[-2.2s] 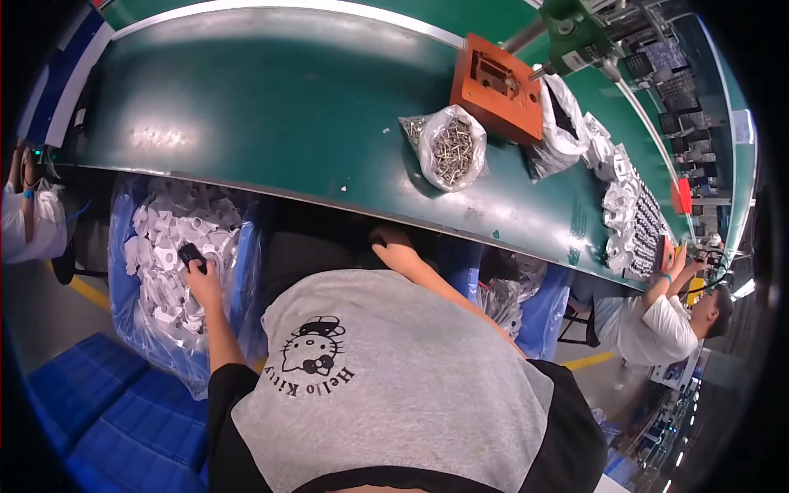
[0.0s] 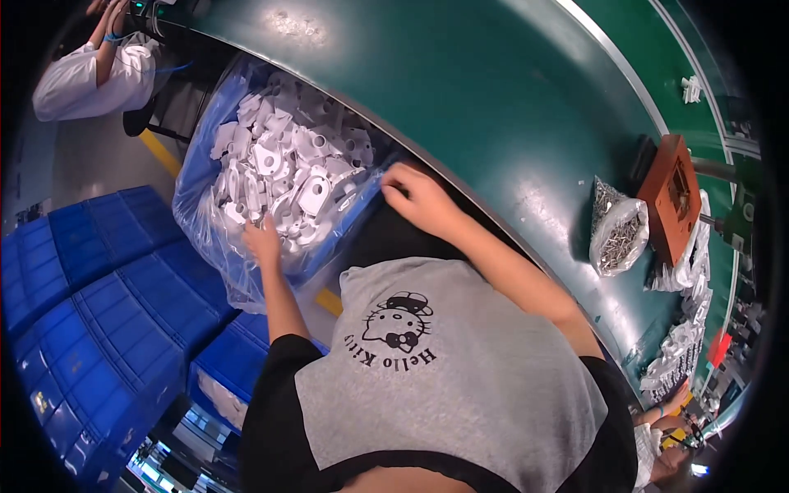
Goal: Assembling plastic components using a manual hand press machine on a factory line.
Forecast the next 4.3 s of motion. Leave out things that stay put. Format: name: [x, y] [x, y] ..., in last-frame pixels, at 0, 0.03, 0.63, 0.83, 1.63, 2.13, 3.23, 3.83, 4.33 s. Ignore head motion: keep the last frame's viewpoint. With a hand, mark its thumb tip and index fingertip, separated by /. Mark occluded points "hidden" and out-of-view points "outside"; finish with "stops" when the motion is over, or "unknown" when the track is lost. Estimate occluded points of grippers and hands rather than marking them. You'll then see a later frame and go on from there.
left hand: [266, 214]/[245, 218] [271, 214]/[247, 217] [256, 210]/[248, 225] [264, 209]/[253, 225] [276, 208]/[273, 224] [260, 218]/[277, 218] [261, 215]/[273, 219] [265, 213]/[276, 215] [267, 206]/[280, 205]
right hand: [383, 193]/[385, 186] [373, 191]/[375, 183] [347, 141]/[366, 119] [354, 146]/[370, 121] [342, 150]/[359, 121] [329, 164]/[342, 119] [336, 159]/[352, 123] [343, 156]/[359, 121] [342, 157]/[355, 132]

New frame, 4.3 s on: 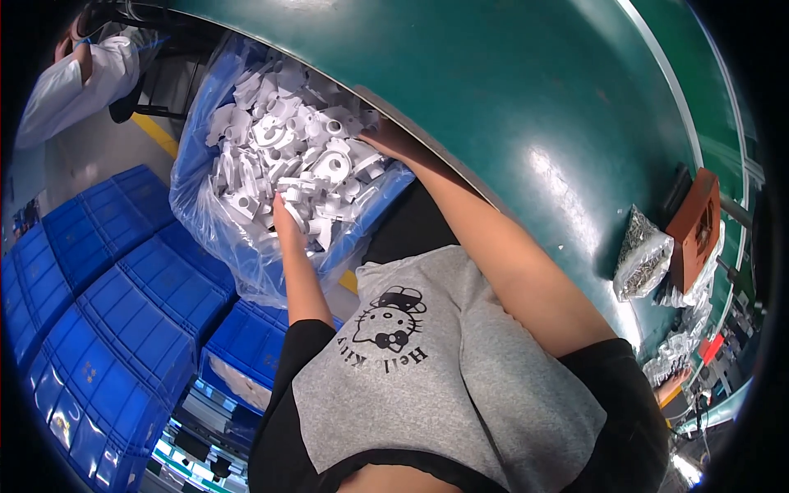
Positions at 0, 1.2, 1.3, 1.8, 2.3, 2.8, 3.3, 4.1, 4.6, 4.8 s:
bunch of white plastic housings: [324, 176] [318, 181] [321, 180] [319, 190] [318, 192] [318, 189] [320, 186] [326, 179] stops
left hand: [274, 193]/[287, 189] [274, 184]/[278, 182] [276, 183]/[278, 182] [281, 185]/[290, 181] [284, 190]/[295, 183] [285, 185]/[298, 180] [279, 195]/[302, 190] [301, 160]/[320, 163] [302, 165]/[319, 166] [306, 165]/[324, 168]
right hand: [356, 140]/[369, 110] [333, 154]/[353, 98] [334, 154]/[352, 101] [333, 175]/[345, 127] [322, 182]/[340, 128] [329, 197]/[336, 132] [327, 177]/[349, 131] [331, 194]/[340, 132] unknown

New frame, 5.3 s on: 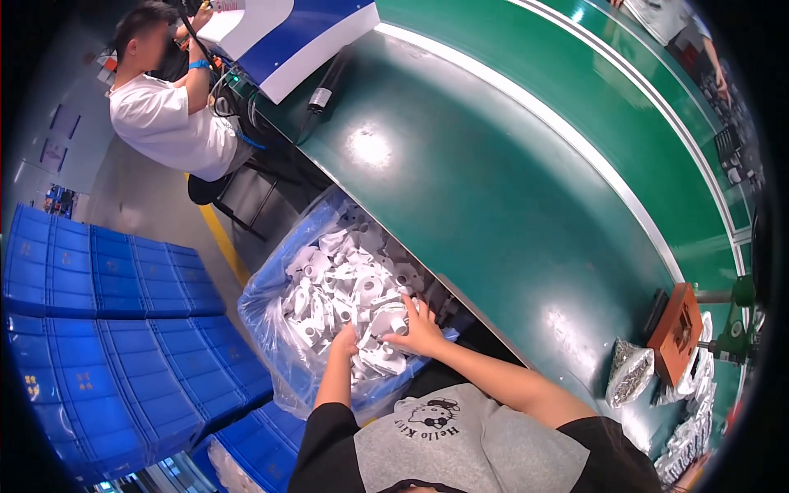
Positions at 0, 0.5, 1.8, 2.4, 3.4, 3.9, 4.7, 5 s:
bunch of white plastic housings: [380, 327] [373, 326] [369, 248] [550, 225] [547, 234] stops
white plastic housing: hidden hidden hidden [581, 130] [605, 135] [578, 145] hidden hidden
white plastic housing: hidden hidden [395, 395] [395, 395] [395, 395] [371, 365] [392, 311] hidden
left hand: [363, 314]/[377, 318] [355, 311]/[365, 309] [287, 269]/[342, 232] [571, 214]/[532, 161] [333, 281]/[330, 272] [408, 380]/[387, 365] [384, 314]/[379, 316] [399, 318]/[390, 321]
right hand: [385, 340]/[406, 293] [379, 337]/[398, 294] [394, 317]/[401, 227] [599, 223]/[617, 196] [595, 137]/[611, 117] [569, 129]/[569, 121] [512, 386]/[496, 379] [418, 328]/[422, 318]

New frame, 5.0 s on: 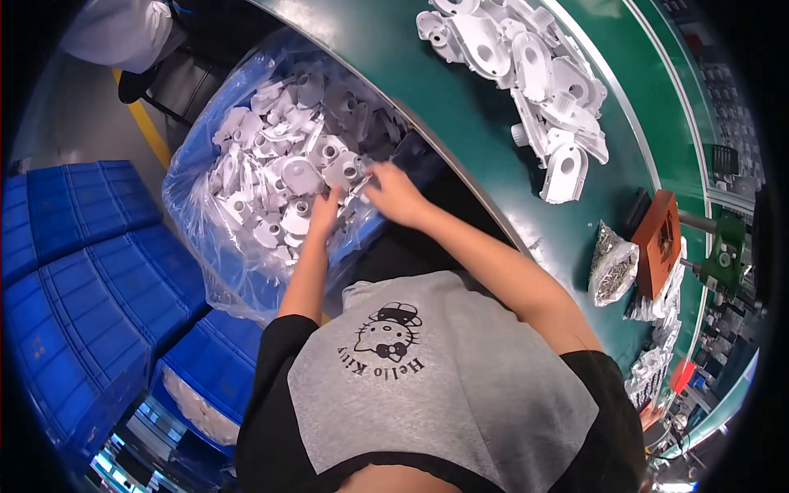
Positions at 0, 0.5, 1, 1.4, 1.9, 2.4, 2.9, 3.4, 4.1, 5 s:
bunch of white plastic housings: [350, 166] [352, 171] [357, 176] [361, 176] [338, 180] [303, 182] [284, 116] [564, 95] [583, 156] [583, 156]
white plastic housing: hidden hidden hidden hidden hidden hidden hidden hidden [531, 240] [551, 229]
left hand: [341, 185]/[331, 192] [350, 175]/[342, 170] [324, 173]/[335, 176] [332, 168]/[342, 171] [316, 179]/[335, 178] [280, 188]/[291, 179] [320, 116]/[284, 92] [553, 93]/[527, 45] [506, 267]/[548, 236] [564, 183]/[569, 202]
right hand: [364, 186]/[368, 177] [376, 146]/[402, 114] [382, 139]/[386, 131] [378, 142]/[384, 141] [330, 168]/[334, 182] [287, 179]/[302, 154] [287, 135]/[312, 81] [622, 125]/[606, 98] [600, 295]/[601, 282] [652, 305]/[653, 301]

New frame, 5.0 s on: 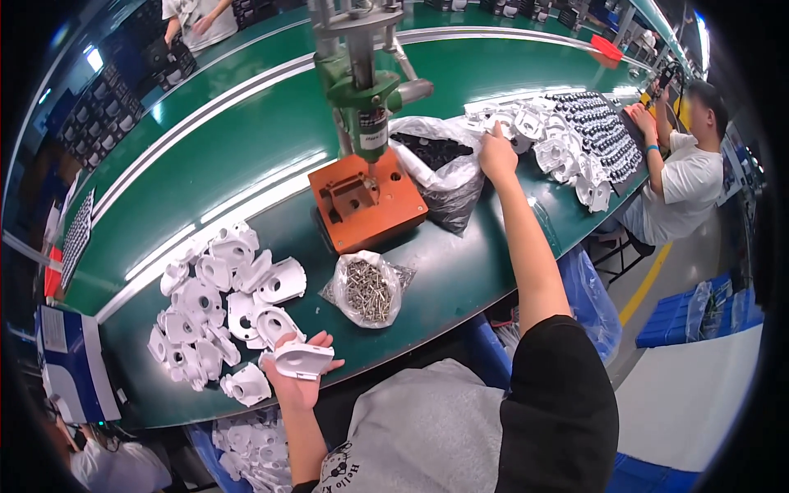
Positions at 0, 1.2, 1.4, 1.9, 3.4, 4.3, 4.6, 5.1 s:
white plastic housing: [302, 360] [307, 376] [304, 371] [303, 320] [327, 294] [360, 181] stops
white plastic insert plate: [498, 126] [503, 121] [503, 124] [364, 287] [356, 290] [380, 184] [379, 191] [378, 191]
left hand: [256, 356]/[291, 329] [265, 373]/[297, 344] [264, 372]/[284, 340] [298, 343]/[299, 294] [335, 303]/[306, 276] [372, 201]/[361, 194] [378, 214]/[365, 194] [384, 228]/[358, 191]
right hand: [486, 146]/[484, 142] [499, 134]/[497, 122] [505, 123]/[505, 118] [383, 285]/[369, 287] [359, 301]/[350, 293] [472, 151]/[472, 147] [425, 158]/[431, 154] [414, 146]/[416, 145]

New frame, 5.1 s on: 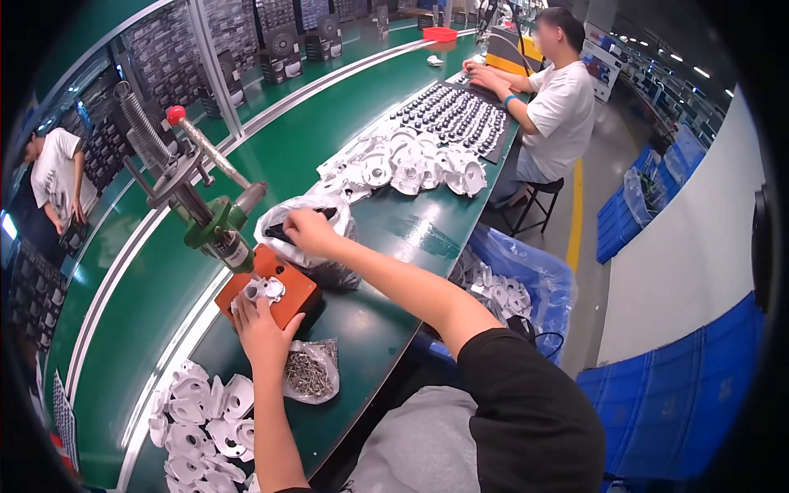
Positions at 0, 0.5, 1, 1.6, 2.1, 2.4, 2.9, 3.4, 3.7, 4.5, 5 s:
small black plastic piece: [282, 230] [262, 276] [260, 279] [267, 278] stops
small metal pin: hidden hidden hidden hidden hidden hidden hidden hidden hidden [321, 382] [301, 319]
left hand: [295, 316]/[259, 297] [297, 313]/[261, 285] [297, 314]/[259, 287] [302, 313]/[261, 288] [303, 312]/[259, 292] [303, 312]/[258, 288] [302, 310]/[261, 280] [304, 307]/[264, 281] stops
right hand: [287, 234]/[288, 231] [267, 274]/[262, 270] [267, 282]/[265, 278] [266, 278]/[267, 274] [268, 271]/[270, 266] [269, 275]/[268, 261] [316, 342]/[311, 337] [328, 379]/[319, 377] [327, 378]/[320, 377] [328, 381]/[321, 376] [303, 322]/[303, 316]

